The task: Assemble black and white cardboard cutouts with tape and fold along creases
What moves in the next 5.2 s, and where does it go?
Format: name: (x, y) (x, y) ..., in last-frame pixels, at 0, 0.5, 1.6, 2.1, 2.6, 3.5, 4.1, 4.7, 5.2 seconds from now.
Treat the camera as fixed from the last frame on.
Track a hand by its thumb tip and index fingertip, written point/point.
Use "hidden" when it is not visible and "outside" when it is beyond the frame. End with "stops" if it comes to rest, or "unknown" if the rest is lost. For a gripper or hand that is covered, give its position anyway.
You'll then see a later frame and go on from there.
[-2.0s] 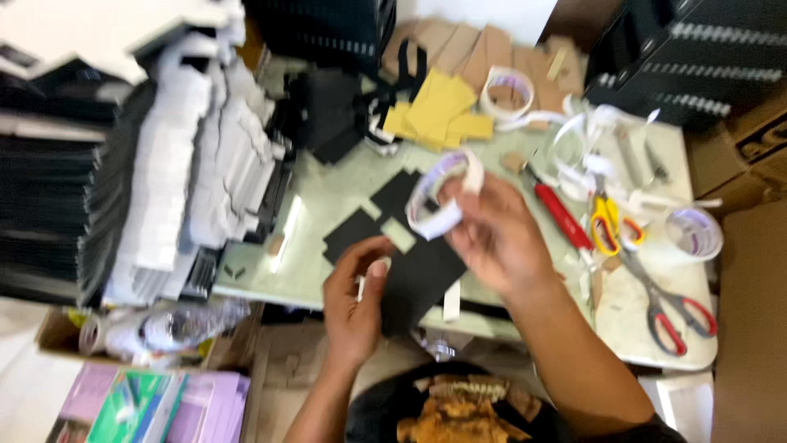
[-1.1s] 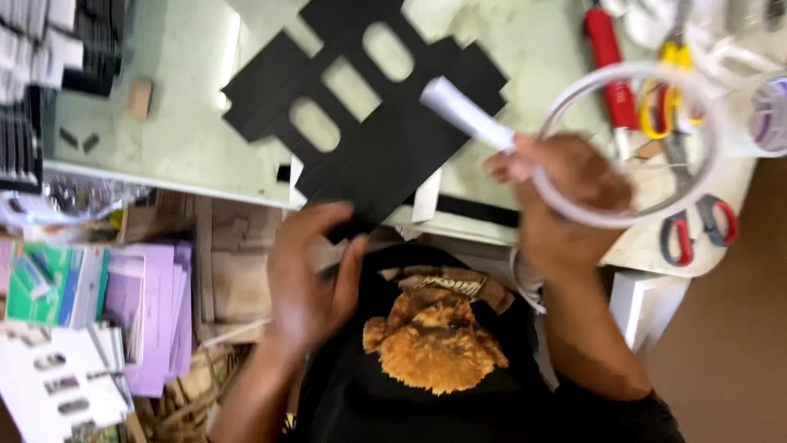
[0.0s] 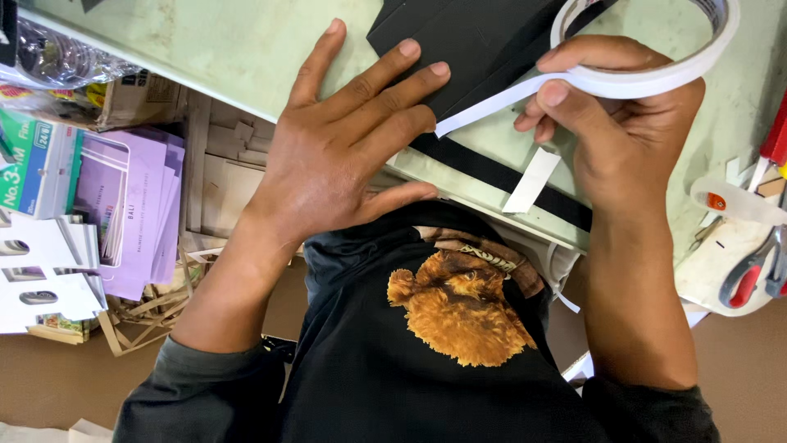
narrow white tape roll: (644, 31) (635, 30) (630, 33) (623, 37) (622, 36) outside outside outside outside
left hand: (455, 191)/(428, 126) (448, 186)/(422, 129) (454, 184)/(409, 134) (448, 185)/(406, 136) (449, 180)/(419, 128) (445, 172)/(424, 133) (444, 176)/(421, 137) (463, 52)/(495, 6) (458, 73)/(482, 33)
right hand: (538, 77)/(539, 69) (533, 70)/(536, 62) (537, 74)/(535, 68) (531, 83)/(531, 72) (534, 70)/(530, 66) outside outside outside outside

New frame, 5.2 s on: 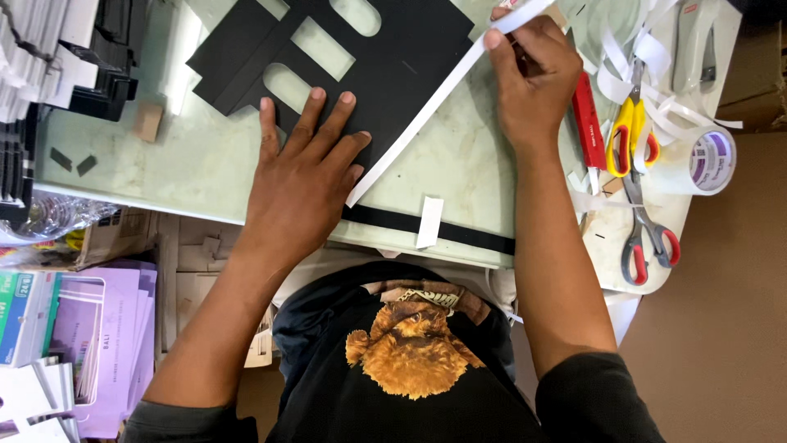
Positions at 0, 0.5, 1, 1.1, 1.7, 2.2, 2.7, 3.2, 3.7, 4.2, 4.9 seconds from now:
black and white cardboard cutout: (338, 71) (338, 71) (338, 71) (338, 71) (338, 71) (338, 71) (338, 130) (312, 184) stops
narrow white tape roll: (523, 12) (556, 14) hidden hidden hidden hidden (498, 81) (480, 109) (473, 102) (475, 100) (555, 211)
red utility knife: (588, 121) (588, 121) (588, 121) (588, 121) (588, 121) (588, 121) (588, 121) (580, 80) (485, 192) (463, 182) (560, 133)
left hand: (357, 167)/(364, 140) (374, 182)/(370, 136) (377, 184)/(370, 132) (374, 188)/(367, 135) (372, 187)/(367, 131) (431, 131)/(434, 57) (405, 227)/(380, 174) (459, 133)/(470, 113) (457, 145)/(469, 123) (457, 145)/(470, 118) (520, 265)/(571, 256)
right hand: (493, 29)/(492, 18) (518, 19)/(512, 30) outside/(506, 37) (480, 5)/(492, 37) (465, 7)/(490, 47) (465, 13)/outside (463, 122)/(461, 118) (580, 115)/(599, 74) (513, 216)/(508, 193) (501, 203)/(472, 182) (573, 228)/(569, 188)

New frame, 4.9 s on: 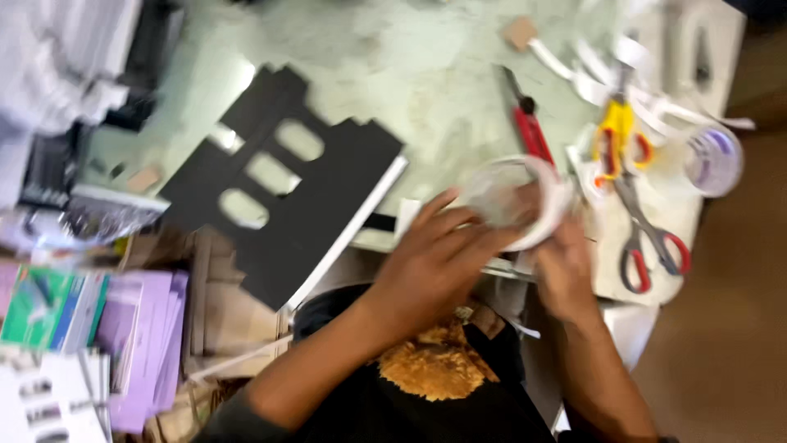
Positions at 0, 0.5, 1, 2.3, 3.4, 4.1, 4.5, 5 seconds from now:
black and white cardboard cutout: (285, 187) (233, 203) (364, 158) (359, 142) (355, 128) stops
narrow white tape roll: (514, 204) (635, 238) (637, 265) (517, 135) (448, 128) (531, 53) (513, 49) (501, 56)
left hand: (479, 255)/(521, 243) (218, 314)/(223, 278) (259, 191)/(265, 197) (317, 234)/(334, 203) (332, 206)/(335, 199) (337, 207)/(339, 202) (335, 207)/(339, 203) (348, 220)/(381, 174)
right hand: (538, 222)/(532, 184) (663, 270)/(632, 262) (716, 305)/(678, 315) (455, 173)/(459, 161) (391, 174)/(396, 156) (479, 82)/(479, 64) (466, 86)/(465, 75) (462, 93)/(459, 81)

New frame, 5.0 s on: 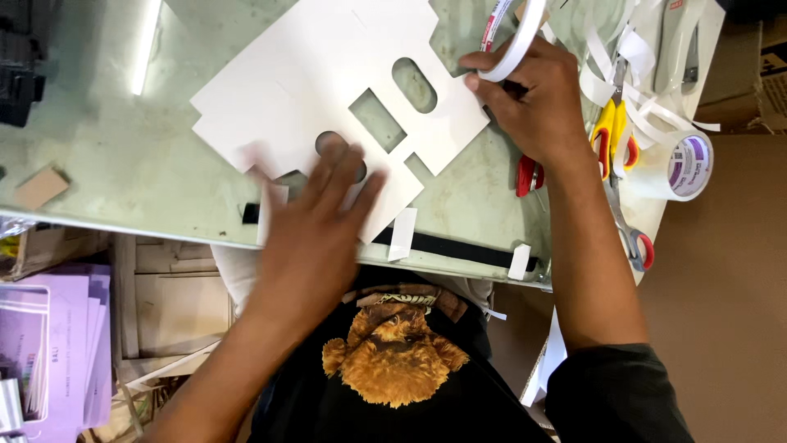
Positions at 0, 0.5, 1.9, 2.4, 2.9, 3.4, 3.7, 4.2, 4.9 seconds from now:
black and white cardboard cutout: (344, 105) (364, 119) (333, 211) (333, 211) (345, 209) (340, 94) (350, 107) (350, 107) (335, 116)
narrow white tape roll: (513, 34) (503, 33) (447, 79) (381, 25) (158, 5) stops
wider white tape roll: hidden hidden hidden hidden hidden hidden (547, 172) (537, 273) (601, 110)
red utility knife: (530, 172) (530, 172) (458, 158) (506, 129) (546, 110) stops
left hand: (331, 227)/(373, 174) (417, 259)/(410, 171) (433, 131)/(450, 109) (331, 91)/(385, 67) (296, 209)/(275, 174) (375, 147)/(374, 98) (481, 218)/(474, 150) (446, 279)/(444, 242) (328, 224)/(340, 206)
right hand: (467, 77)/(464, 62) (462, 87)/(463, 72) (484, 164)/(455, 142) (501, 160)/(492, 119) (564, 76)/(585, 18) unknown

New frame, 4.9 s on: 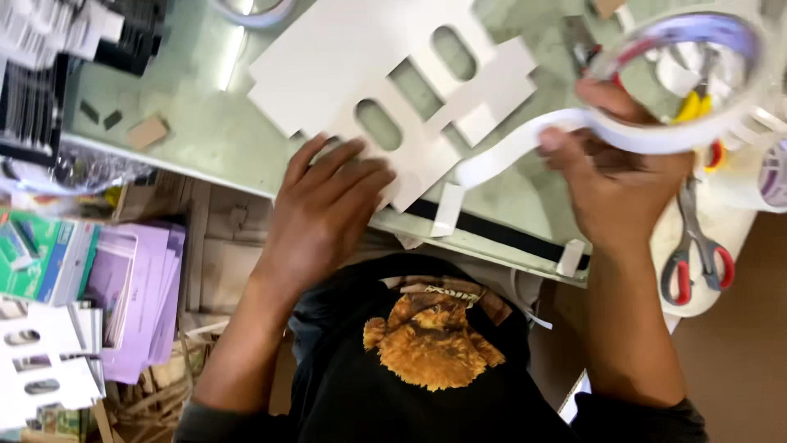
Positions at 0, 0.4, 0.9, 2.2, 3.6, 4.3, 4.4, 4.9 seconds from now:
black and white cardboard cutout: (393, 80) (368, 82) (340, 89) stops
wider white tape roll: (676, 81) (529, 79) (533, 78) (534, 90) (530, 92) (503, 91) (485, 87) (490, 75)
red utility knife: (588, 55) (588, 55) (588, 55) (588, 55) (588, 55) (588, 55) (588, 55) (586, 133)
left hand: (376, 189)/(389, 170) (380, 171)/(398, 154) (392, 166)/(396, 153) (384, 157)/(394, 159) (405, 160)/(412, 166) (475, 136)/(480, 88) (484, 122)/(494, 95) (459, 109)/(482, 62)
right hand: (561, 130)/(588, 94) (456, 136)/(468, 100) (457, 130)/(469, 98) (449, 142)/(470, 105) (457, 105)/(470, 93) (467, 123)/(479, 108) (478, 139)/(495, 141) (583, 159)/(583, 141)

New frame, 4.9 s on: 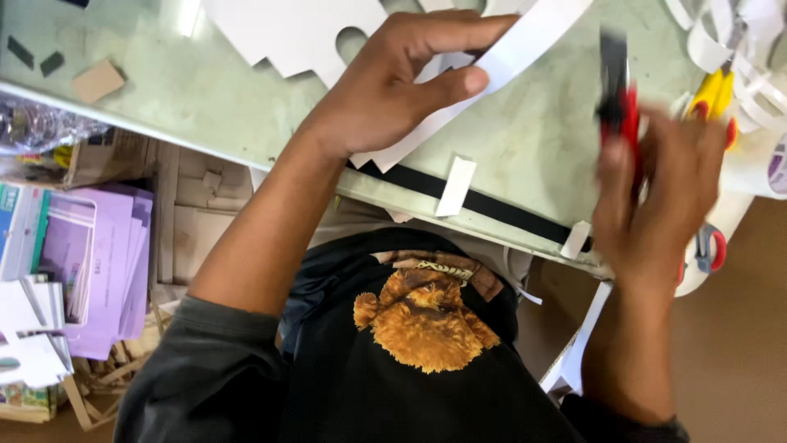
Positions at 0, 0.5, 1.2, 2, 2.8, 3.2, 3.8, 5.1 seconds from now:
black and white cardboard cutout: (338, 49) (338, 49) (338, 49) (389, 30) (345, 26) (346, 17) stops
wider white tape roll: (531, 37) (525, 47) (703, 239) (631, 227) (593, 33) (576, 48) (570, 52) (560, 25)
red utility knife: (619, 111) (476, 133) (585, 124) (642, 135) stops
left hand: (490, 76)/(522, 19) (490, 73)/(515, 29) (634, 268)/(671, 282) (444, 218)/(429, 161) (396, 119)/(411, 95) (404, 116)/(416, 101) (392, 115)/(426, 105) (548, 45)/(545, 40)
right hand: (612, 140)/(613, 120) (508, 168)/(488, 134) (587, 146)/(587, 128) (700, 264)/(649, 255) (497, 66)/(506, 30) (479, 72)/(491, 49) (483, 71)/(491, 44) (562, 119)/(635, 39)

